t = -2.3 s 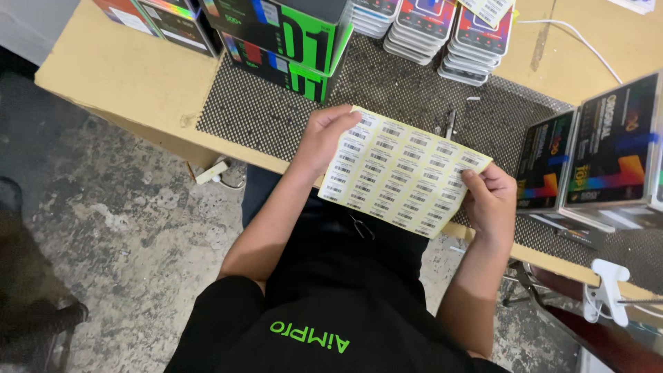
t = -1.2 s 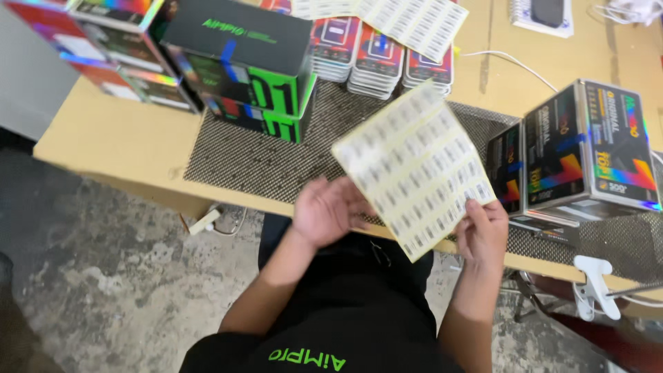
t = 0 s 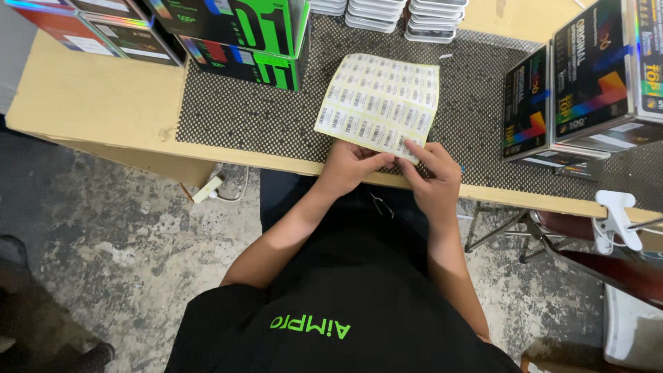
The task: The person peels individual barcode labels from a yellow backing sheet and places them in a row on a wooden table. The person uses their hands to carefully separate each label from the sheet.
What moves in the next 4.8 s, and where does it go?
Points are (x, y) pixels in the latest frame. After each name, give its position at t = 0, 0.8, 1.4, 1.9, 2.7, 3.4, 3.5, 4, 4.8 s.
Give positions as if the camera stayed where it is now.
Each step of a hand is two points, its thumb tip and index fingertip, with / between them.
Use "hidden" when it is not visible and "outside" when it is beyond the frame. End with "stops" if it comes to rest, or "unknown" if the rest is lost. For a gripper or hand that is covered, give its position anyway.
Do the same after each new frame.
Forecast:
yellow backing sheet of barcode labels: (381, 106) (373, 102) (366, 111) (360, 109) (365, 115) (364, 126) stops
white barcode label: (411, 148) (393, 148) (397, 157) (393, 162) (407, 167) (519, 208) (522, 210) (514, 205) (511, 206)
left hand: (398, 160)/(395, 147) (392, 162)/(392, 153) (394, 164)/(394, 153) (391, 170)/(395, 162) (390, 178)/(397, 175) stops
right hand: (397, 165)/(407, 146) (404, 167)/(402, 156) (393, 179)/(399, 158) (398, 176)/(398, 160) (408, 174)/(410, 170) (518, 217)/(531, 206) (521, 217)/(535, 207) (508, 214)/(521, 202) (505, 215)/(506, 209)

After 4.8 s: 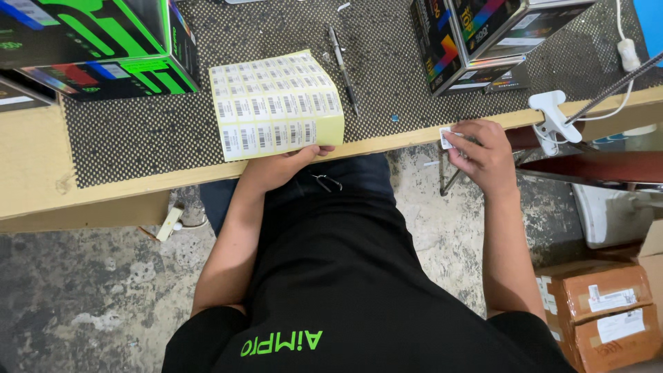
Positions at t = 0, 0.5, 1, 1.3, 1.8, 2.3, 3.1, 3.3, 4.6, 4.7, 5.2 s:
yellow backing sheet of barcode labels: (277, 105) (277, 105) (276, 104) (275, 108) (240, 91) (243, 104) (251, 104) (247, 102) (242, 101) (243, 103) (250, 103)
white barcode label: hidden hidden hidden hidden hidden (285, 102) (289, 105) (296, 105) (287, 107) (287, 108) (298, 115)
left hand: (319, 154)/(328, 151) (320, 154)/(328, 150) (322, 154)/(329, 150) (321, 156)/(318, 140) (287, 147)/(278, 112) (274, 133)/(279, 118) (274, 142)/(276, 118) (278, 141)/(278, 118) (274, 138)/(274, 114) (274, 138)/(274, 114) (282, 145)/(283, 120)
right hand: (448, 149)/(446, 143) (450, 149)/(446, 143) (437, 162)/(445, 138) (393, 161)/(391, 116) (283, 128)/(282, 87) (300, 122)/(290, 103) (304, 119)/(298, 101) (296, 126)/(304, 95) (295, 126)/(295, 117) (297, 126)/(297, 118) (304, 132)/(303, 123)

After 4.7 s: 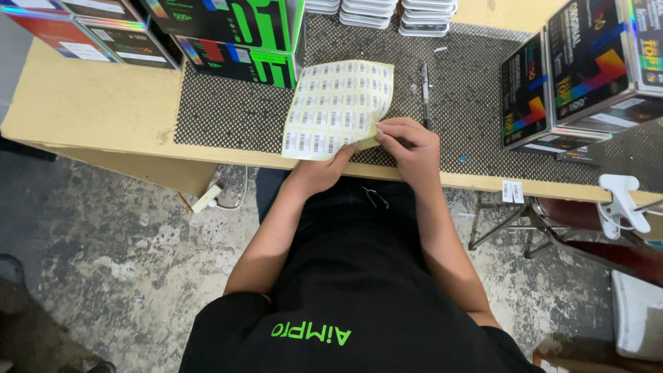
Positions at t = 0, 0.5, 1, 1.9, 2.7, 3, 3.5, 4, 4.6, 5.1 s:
yellow backing sheet of barcode labels: (338, 109) (343, 111) (349, 104) (350, 117) (351, 116) (351, 118) (352, 117) (352, 117) stops
white barcode label: (372, 123) (381, 132) (459, 125) (497, 188) (496, 190) (496, 191) (497, 189) (492, 188) stops
left hand: (357, 146)/(362, 125) (361, 154)/(367, 133) stops
right hand: (375, 142)/(378, 134) (380, 148)/(383, 140) (456, 135)/(462, 137) (495, 196)/(504, 183) (491, 200)/(498, 189) (489, 200)/(499, 188) (492, 200)/(493, 190) (486, 206)/(488, 191) (490, 207)/(483, 186) (499, 205)/(484, 196)

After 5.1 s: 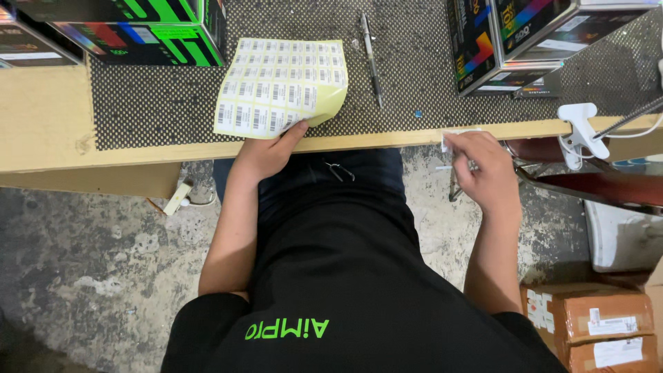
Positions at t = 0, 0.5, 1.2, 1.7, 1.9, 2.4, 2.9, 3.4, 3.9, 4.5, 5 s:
yellow backing sheet of barcode labels: (282, 86) (285, 91) (291, 88) (285, 82) (285, 83) (288, 84) (289, 86) (283, 78) (285, 85) (279, 99) (279, 101)
white barcode label: hidden hidden (334, 95) (330, 98) (332, 101) (333, 105) (337, 97) (332, 96) (360, 91) (446, 133) (435, 134)
left hand: (304, 129)/(311, 103) (306, 133)/(311, 107) (270, 134)/(270, 108) (271, 138)/(275, 117) (272, 140)/(275, 120) (274, 142)/(277, 121) (274, 142)/(277, 123) (272, 139)/(275, 119) (275, 142)/(276, 126) (270, 141)/(272, 123) (270, 141)/(271, 119)
right hand: (460, 155)/(444, 149) (342, 119)/(354, 59) (337, 118)/(336, 98) (343, 113)/(334, 101) (338, 128)/(336, 98) (339, 142)/(336, 101) (348, 108)/(338, 95) (333, 116)/(339, 95) (361, 97)/(366, 95) (445, 148)/(458, 121) (435, 146)/(460, 118)

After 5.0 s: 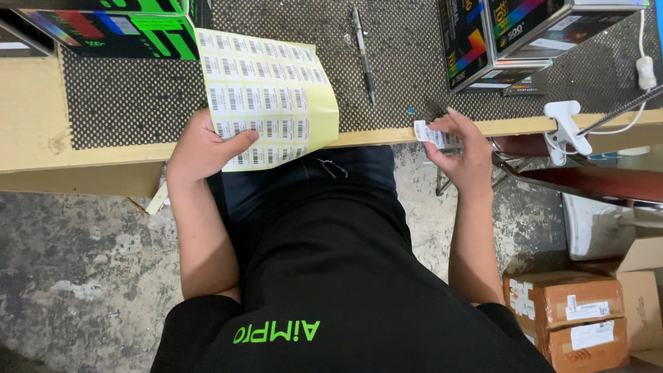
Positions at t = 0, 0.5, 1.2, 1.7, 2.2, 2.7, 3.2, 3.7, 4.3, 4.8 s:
right hand: (426, 143)/(451, 115) (425, 145)/(447, 117) (421, 150)/(420, 142) (420, 150)/(420, 138) (417, 148)/(419, 137) (418, 145)/(417, 146) (419, 143)/(418, 145) (419, 147)/(416, 138) (373, 201)/(390, 136) (335, 170)/(353, 96)

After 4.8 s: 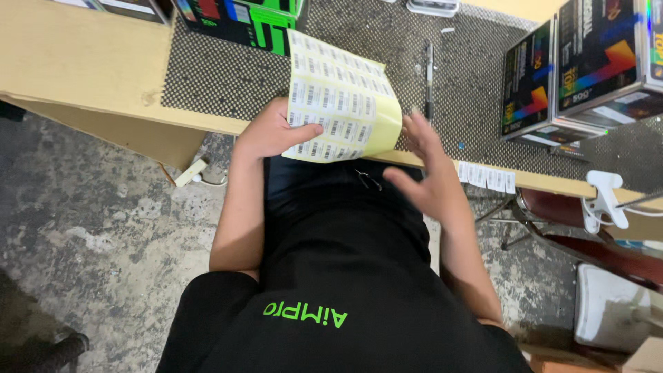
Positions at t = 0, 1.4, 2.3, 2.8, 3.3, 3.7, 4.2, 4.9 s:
yellow backing sheet of barcode labels: (341, 97) (339, 117) (332, 117) stops
white barcode label: hidden hidden (376, 125) (385, 119) (385, 122) (381, 117) (379, 113) (433, 98)
left hand: (323, 135)/(330, 120) (327, 129)/(322, 125) (324, 135)/(321, 130) (322, 133)/(325, 123) (323, 130)/(329, 118) stops
right hand: (384, 181)/(420, 117) (378, 144)/(381, 118) (386, 136)/(379, 126) (380, 132)/(382, 112) (373, 147)/(390, 121) (377, 143)/(393, 124) (376, 126)/(385, 118) (434, 112)/(439, 118)

